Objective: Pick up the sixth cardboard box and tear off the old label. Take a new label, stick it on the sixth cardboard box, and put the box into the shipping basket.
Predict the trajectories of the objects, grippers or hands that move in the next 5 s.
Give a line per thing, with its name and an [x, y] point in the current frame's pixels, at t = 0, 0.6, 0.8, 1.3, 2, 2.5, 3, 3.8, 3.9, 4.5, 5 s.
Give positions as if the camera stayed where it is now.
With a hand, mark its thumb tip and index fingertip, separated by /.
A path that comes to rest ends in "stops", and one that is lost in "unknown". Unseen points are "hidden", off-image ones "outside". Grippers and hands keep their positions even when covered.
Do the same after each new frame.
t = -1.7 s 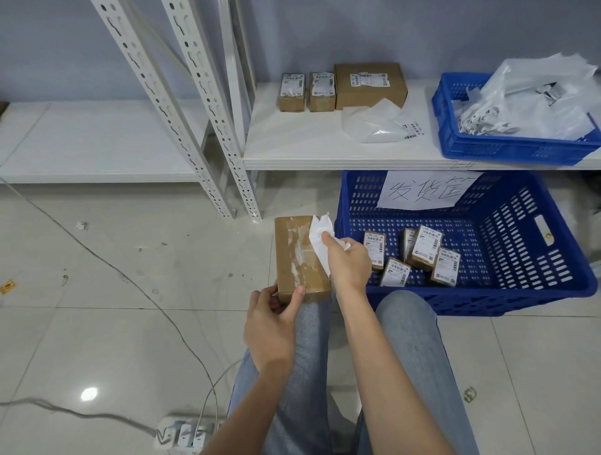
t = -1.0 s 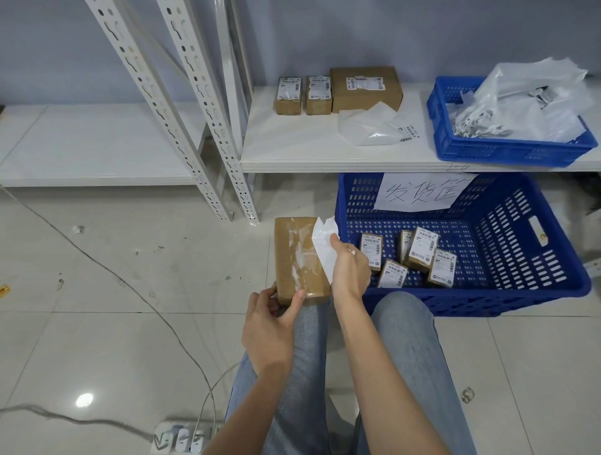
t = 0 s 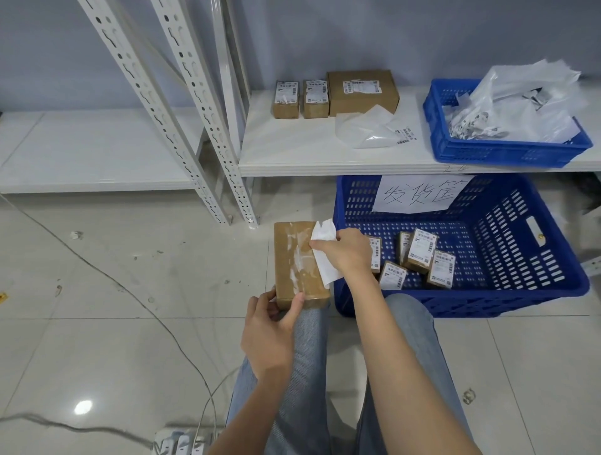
small taped cardboard box: [300, 263] [294, 260] [294, 260] [293, 260] [296, 260] [293, 258] [327, 205] [323, 137] stops
crumpled white old label: [325, 250] [322, 246] [327, 248] [324, 246] [331, 248] [337, 231] [356, 200] [342, 133] [343, 133] [420, 110] [473, 117]
left hand: [299, 291]/[285, 294] [298, 291]/[283, 292] [298, 290]/[283, 291] [298, 291]/[283, 292] [300, 291]/[285, 291] [298, 289]/[284, 293] [325, 216]/[317, 228] [321, 139]/[313, 149] [323, 138]/[312, 149] [355, 119]/[345, 121] [449, 147]/[449, 132]
right hand: [310, 240]/[324, 247] [312, 233]/[317, 242] [318, 233]/[323, 244] [314, 234]/[314, 249] [316, 265]/[322, 261] [328, 237]/[328, 244] [344, 206]/[347, 204] [335, 134]/[338, 139] [334, 135]/[338, 140] [409, 118]/[415, 122] [484, 127]/[486, 111]

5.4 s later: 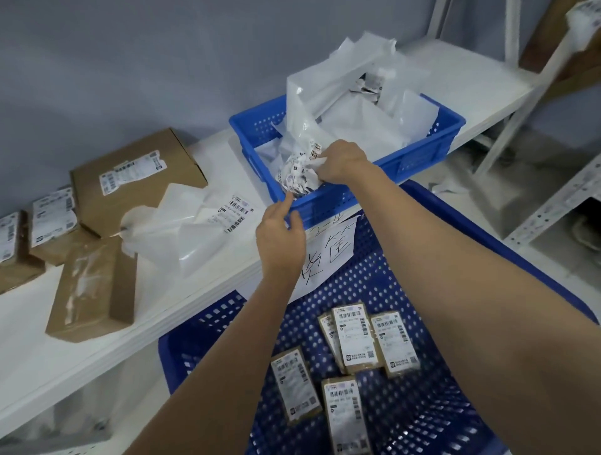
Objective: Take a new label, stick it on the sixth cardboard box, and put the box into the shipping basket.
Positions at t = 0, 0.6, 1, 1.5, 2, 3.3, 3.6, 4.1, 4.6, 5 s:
crumpled white old label: [316, 162] [310, 156] stops
new white shipping label: [230, 214] [230, 214] [230, 214] [231, 214] [226, 229] [228, 254] [218, 254] [239, 125] [199, 199] [164, 209]
translucent label backing sheet: [178, 230] [178, 230] [178, 230] [176, 233] [170, 235] [177, 243] [185, 240] stops
left hand: [292, 212]/[286, 192] [290, 201]/[282, 200] [250, 229]/[245, 223] [188, 267]/[166, 251] [170, 240]/[158, 257] [171, 262]/[170, 260] [175, 260]/[169, 263] unknown
right hand: [315, 168]/[323, 163] [324, 146]/[317, 153] [277, 143]/[278, 130] [208, 258]/[216, 238] [213, 246]/[211, 245] [236, 217]/[231, 226] [270, 184]/[260, 184] [261, 152]/[255, 159] [212, 220]/[207, 215] [180, 243]/[172, 244]

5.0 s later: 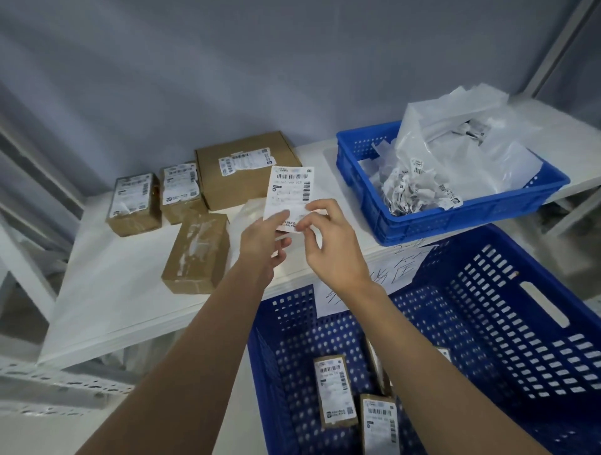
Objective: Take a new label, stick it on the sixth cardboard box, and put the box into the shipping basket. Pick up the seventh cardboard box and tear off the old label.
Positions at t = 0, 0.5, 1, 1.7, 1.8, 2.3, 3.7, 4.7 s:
small taped cardboard box: [197, 253] [197, 253] [197, 253] [197, 253] [197, 253] [197, 253] [220, 309] [337, 382]
new white shipping label: [289, 198] [230, 195] [187, 237] [185, 248] [181, 250] [180, 243] [216, 306] [338, 380]
left hand: [285, 210]/[291, 217] [211, 215]/[228, 225] [165, 248]/[165, 243] [168, 264]/[171, 269] [168, 265]/[157, 260] [174, 253]/[172, 231] [193, 310]/[214, 331] [327, 383]/[323, 393]
right hand: [307, 228]/[300, 228] [253, 218]/[252, 228] [208, 249]/[205, 257] [210, 256]/[215, 248] [203, 259]/[201, 230] [186, 249]/[191, 224] [212, 324]/[225, 327] [337, 394]/[345, 392]

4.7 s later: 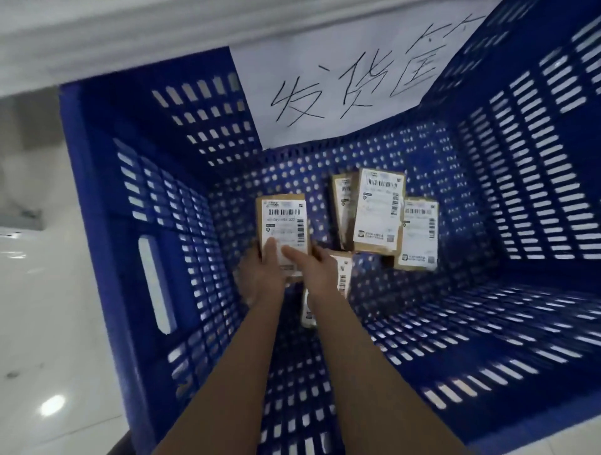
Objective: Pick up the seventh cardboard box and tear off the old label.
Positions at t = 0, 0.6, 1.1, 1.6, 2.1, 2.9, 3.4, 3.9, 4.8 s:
new white shipping label: [284, 232] [280, 245] stops
left hand: [268, 235]/[265, 245] [204, 162]/[216, 196] outside outside outside unknown
right hand: [280, 248]/[293, 246] [268, 221]/[293, 234] unknown

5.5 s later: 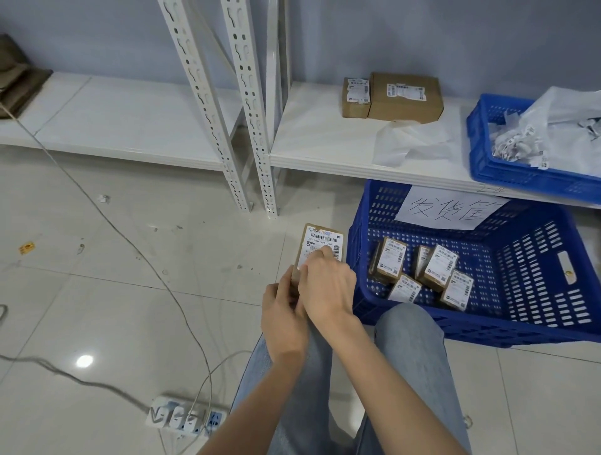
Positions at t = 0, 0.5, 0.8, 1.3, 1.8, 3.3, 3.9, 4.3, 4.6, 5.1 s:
worn printed shipping label: [320, 244] [320, 241] [319, 240] [319, 244] [318, 241] [324, 238] [329, 239] [326, 236] [326, 238] [332, 236]
left hand: [300, 291]/[291, 267] [298, 284]/[296, 276] [298, 285]/[296, 276] [304, 277]/[301, 276] [302, 278]/[296, 275] [304, 278]/[298, 274] [314, 277]/[301, 262] [312, 277]/[302, 266] [313, 277]/[302, 269] [317, 277]/[304, 262]
right hand: [310, 258]/[314, 258] [302, 257]/[305, 259] [303, 253]/[308, 253] [311, 247]/[309, 250] [314, 259]/[309, 261] [314, 248]/[316, 249] [329, 249]/[322, 259] [305, 246]/[314, 248] [319, 245]/[318, 252] [325, 243]/[324, 246]

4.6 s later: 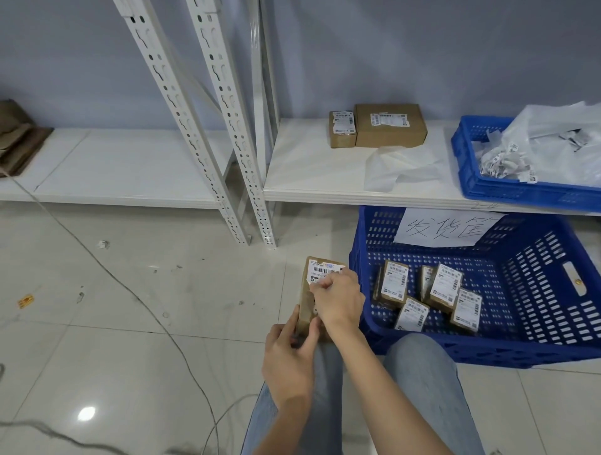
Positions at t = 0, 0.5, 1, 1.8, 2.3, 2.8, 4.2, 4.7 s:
worn printed shipping label: [323, 273] [329, 271] [324, 268] [327, 271] [330, 271] [332, 269] [329, 289] [326, 299]
right hand: [317, 281]/[316, 288] [323, 279]/[322, 281] [301, 273]/[321, 273] [319, 275]/[325, 281] [328, 273]/[329, 284] [324, 269]/[337, 275] [331, 267]/[334, 270] [311, 253]/[324, 272]

